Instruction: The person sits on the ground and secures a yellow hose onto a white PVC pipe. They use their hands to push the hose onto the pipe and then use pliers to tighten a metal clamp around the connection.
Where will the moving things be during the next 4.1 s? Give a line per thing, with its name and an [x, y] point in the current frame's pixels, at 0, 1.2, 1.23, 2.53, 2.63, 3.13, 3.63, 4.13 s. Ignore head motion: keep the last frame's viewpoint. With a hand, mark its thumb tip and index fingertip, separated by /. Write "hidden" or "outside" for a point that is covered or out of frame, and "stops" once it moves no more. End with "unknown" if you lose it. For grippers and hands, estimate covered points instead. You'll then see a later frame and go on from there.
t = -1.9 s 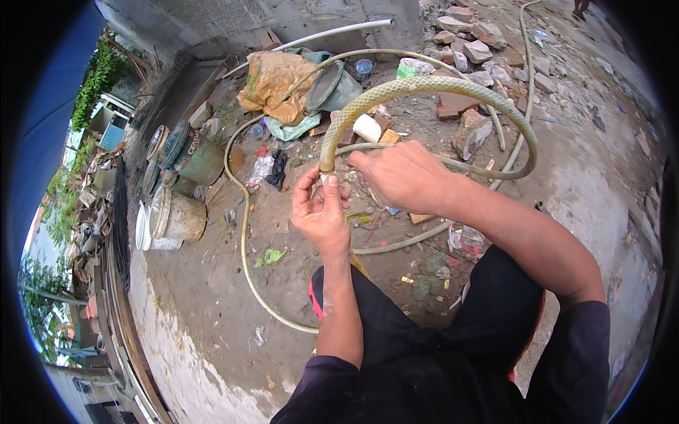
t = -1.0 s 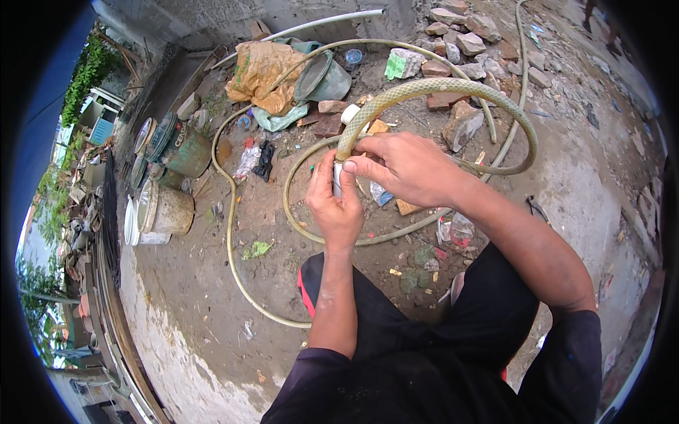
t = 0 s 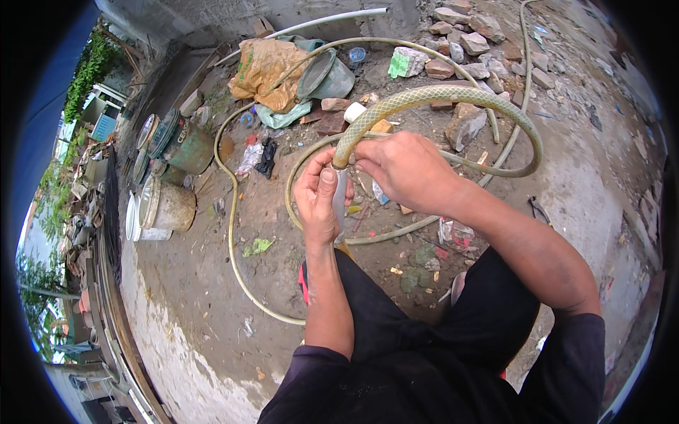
yellow braided hose: [440, 93] [462, 101] [462, 102] [466, 102] [458, 105] [467, 108] [474, 118] [476, 124]
short white PVC pipe: [339, 199] [363, 214] [364, 217] [387, 210] [385, 209] [396, 201] [407, 194] hidden
black and yellow pliers: [539, 211] [539, 211] [539, 211] [542, 221] [530, 237] [472, 203] [469, 190] [464, 191]
thin metal wire: [348, 165] [385, 162] [384, 162] hidden hidden hidden hidden hidden
left hand: [332, 166]/[340, 153] [366, 160]/[373, 167] [367, 160]/[374, 167] [391, 155]/[398, 165] [393, 155]/[400, 167] [404, 159]/[401, 161] [412, 165]/[409, 168] [418, 171]/[414, 171]
right hand: [363, 166]/[363, 159] [401, 169]/[398, 147] [397, 172]/[396, 152] [542, 235]/[544, 236] [534, 236]/[532, 249] [493, 225]/[476, 219] [504, 214]/[478, 204] [501, 212]/[477, 204]

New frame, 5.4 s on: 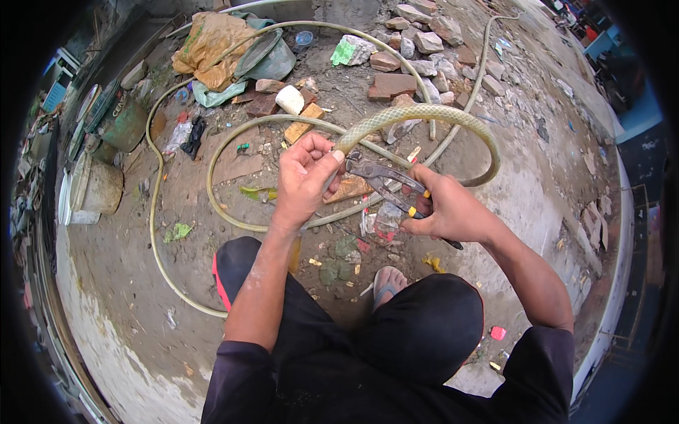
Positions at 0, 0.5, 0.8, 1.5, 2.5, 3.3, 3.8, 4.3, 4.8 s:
yellow braided hose: [422, 111] [423, 101] [423, 102] [427, 116] [431, 106] [435, 127] [416, 100] [414, 87] [430, 66]
short white PVC pipe: [328, 184] [318, 187] [316, 185] [326, 186] [326, 185] [331, 189] [321, 187] [312, 186] [345, 133]
black and yellow pliers: [395, 189] [392, 188] [389, 182] [392, 181] [377, 193] [386, 200] [408, 226] [388, 224] [388, 224]
thin metal wire: hidden [354, 165] [457, 186] [411, 126] [367, 108] hidden hidden [356, 146] [367, 156]
left hand: [338, 153]/[333, 155] [329, 148]/[327, 148] [329, 147]/[328, 146] [337, 155]/[334, 155] [332, 154]/[328, 152] [344, 159]/[340, 155] [344, 144]/[340, 138] [332, 146]/[334, 131] [349, 137]/[352, 154]
right hand: [407, 224]/[415, 191] [408, 217]/[406, 198] [408, 210]/[416, 174] [410, 210]/[408, 180] [387, 211]/[389, 209] [398, 233]/[375, 222] [428, 240]/[414, 232] [377, 165]/[378, 145] [386, 178]/[388, 173]

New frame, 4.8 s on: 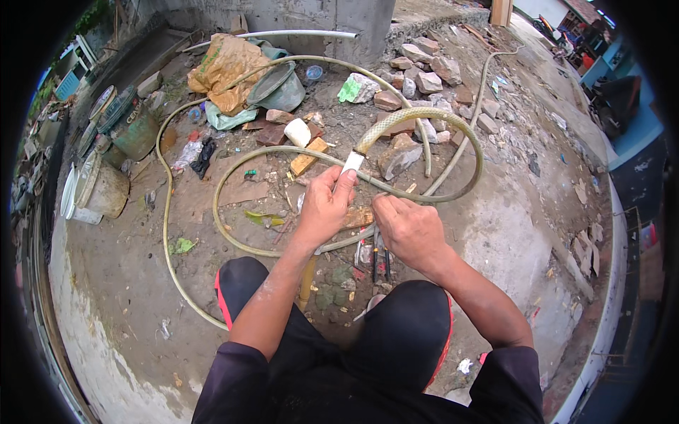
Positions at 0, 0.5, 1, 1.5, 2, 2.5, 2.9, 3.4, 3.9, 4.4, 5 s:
yellow braided hose: [424, 112] [483, 170] [432, 191] [427, 121] [428, 121] [428, 139] [445, 219] [449, 199] [415, 116] [421, 124] [426, 149]
short white PVC pipe: [348, 170] [374, 205] [364, 223] [327, 178] [333, 176] [342, 185] [359, 201] [362, 227] [315, 178] [323, 177] [346, 195]
thin metal wire: [366, 191] [375, 199] [383, 208] [353, 170] [345, 166] [357, 176] [368, 193] [380, 214] [324, 169] [332, 169] [361, 184]
left hand: [351, 174]/[353, 189] [372, 211]/[367, 201] [374, 222]/[370, 198] [333, 179]/[333, 163] [339, 177]/[340, 164] [352, 184]/[350, 176] [371, 202]/[366, 186] [372, 229]/[368, 199] [320, 184]/[321, 163] [328, 182]/[328, 164] [357, 195]/[353, 179]
right hand: [382, 211]/[384, 206] [357, 179]/[366, 175] [365, 197]/[378, 198] [412, 186]/[420, 178] [374, 205]/[370, 188] [386, 217]/[375, 219] [390, 182]/[393, 176] [370, 209]/[379, 204] [401, 179]/[401, 170] [365, 187]/[363, 177] [395, 209]/[393, 202]

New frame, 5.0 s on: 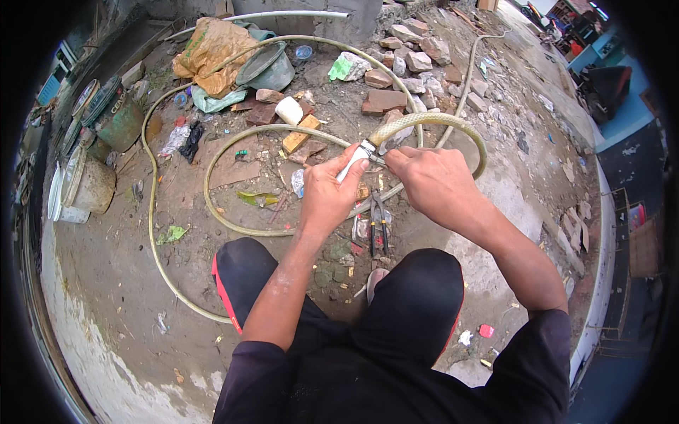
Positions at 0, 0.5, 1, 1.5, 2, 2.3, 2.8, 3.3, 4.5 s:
yellow braided hose: [430, 119] [449, 194] [444, 155] [436, 156] [435, 134] [441, 123] [421, 110] [418, 106] [442, 125]
short white PVC pipe: [351, 164] [369, 184] [369, 181] [344, 199] [336, 185] [349, 178] [347, 160] [342, 169] [353, 164]
thin metal wire: [368, 152] [384, 169] [377, 172] [361, 179] [348, 165] [360, 159] [355, 151] [354, 149] [360, 162]
left hand: [363, 163]/[358, 148] [378, 183]/[371, 168] [374, 180]/[367, 185] [353, 174]/[354, 198] [345, 159]/[351, 183] [354, 156]/[356, 168] [349, 153]/[348, 174] [345, 146]/[355, 165] [355, 160]/[351, 182]
right hand: [402, 175]/[400, 169] [388, 150]/[392, 144] [366, 144]/[364, 133] [380, 162]/[376, 127] [364, 166]/[356, 157] [371, 174]/[366, 165] [360, 170]/[365, 164] [369, 172]/[369, 154] [368, 175]/[381, 178]

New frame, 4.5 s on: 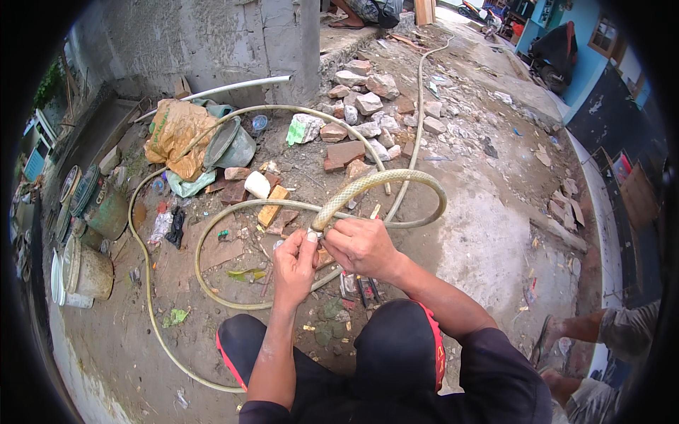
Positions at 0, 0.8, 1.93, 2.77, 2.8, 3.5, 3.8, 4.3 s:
yellow braided hose: [387, 176] [378, 186] [349, 183] [373, 187] [372, 187] [388, 196] [389, 201] [395, 209]
short white PVC pipe: [313, 237] [307, 247] [289, 233] [307, 232] [306, 232] [307, 245] [306, 247] [313, 250]
black and yellow pliers: [366, 288] [366, 288] [373, 268] [387, 264] [384, 263] [374, 265] stops
thin metal wire: [318, 234] [317, 234] hidden hidden hidden [325, 247] stops
left hand: [313, 234]/[315, 254] [321, 232]/[321, 251] [297, 230]/[298, 252] [314, 229]/[314, 245] [313, 229]/[315, 243] [319, 235]/[313, 248] [319, 237]/[315, 244] [324, 240]/[322, 239]
right hand: [329, 244]/[340, 244] [329, 235]/[334, 250] [372, 275]/[371, 272] [405, 274]/[395, 278] [404, 272]/[393, 277] [394, 267]/[379, 278] stops

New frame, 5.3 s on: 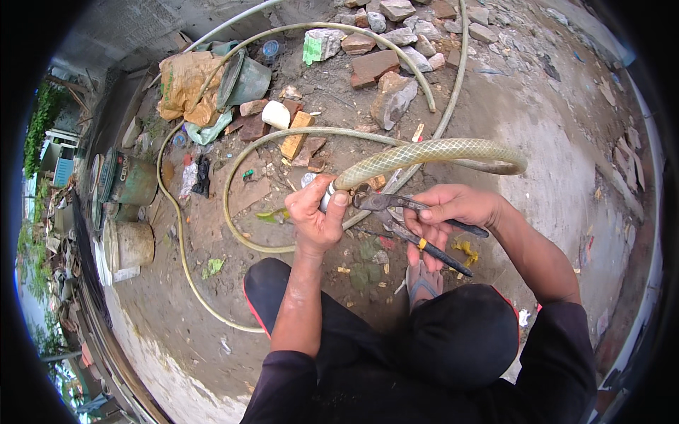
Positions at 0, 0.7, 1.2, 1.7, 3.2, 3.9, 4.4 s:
yellow braided hose: [437, 149] [454, 104] [454, 142] [457, 175] [448, 140] [451, 66] [459, 105]
short white PVC pipe: [327, 199] [346, 184] [343, 197] [340, 212] [346, 197] [369, 169] [358, 184]
black and yellow pliers: [407, 217] [407, 195] [419, 228] [416, 233] [410, 213] [402, 176] [429, 210]
thin metal wire: [342, 192] [364, 174] [357, 189] [353, 210] [353, 194] [369, 151] [367, 164]
left hand: [345, 190]/[342, 183] [362, 169]/[362, 172] [358, 185]/[358, 177] [357, 202]/[353, 186] [338, 179]/[351, 185] [365, 168]/[375, 199] [348, 177]/[352, 211]
right hand: [420, 213]/[417, 232] [422, 218]/[424, 190] [445, 245]/[408, 233] [434, 233]/[411, 253] [434, 226]/[409, 236] [417, 198]/[422, 180] [455, 248]/[429, 215]

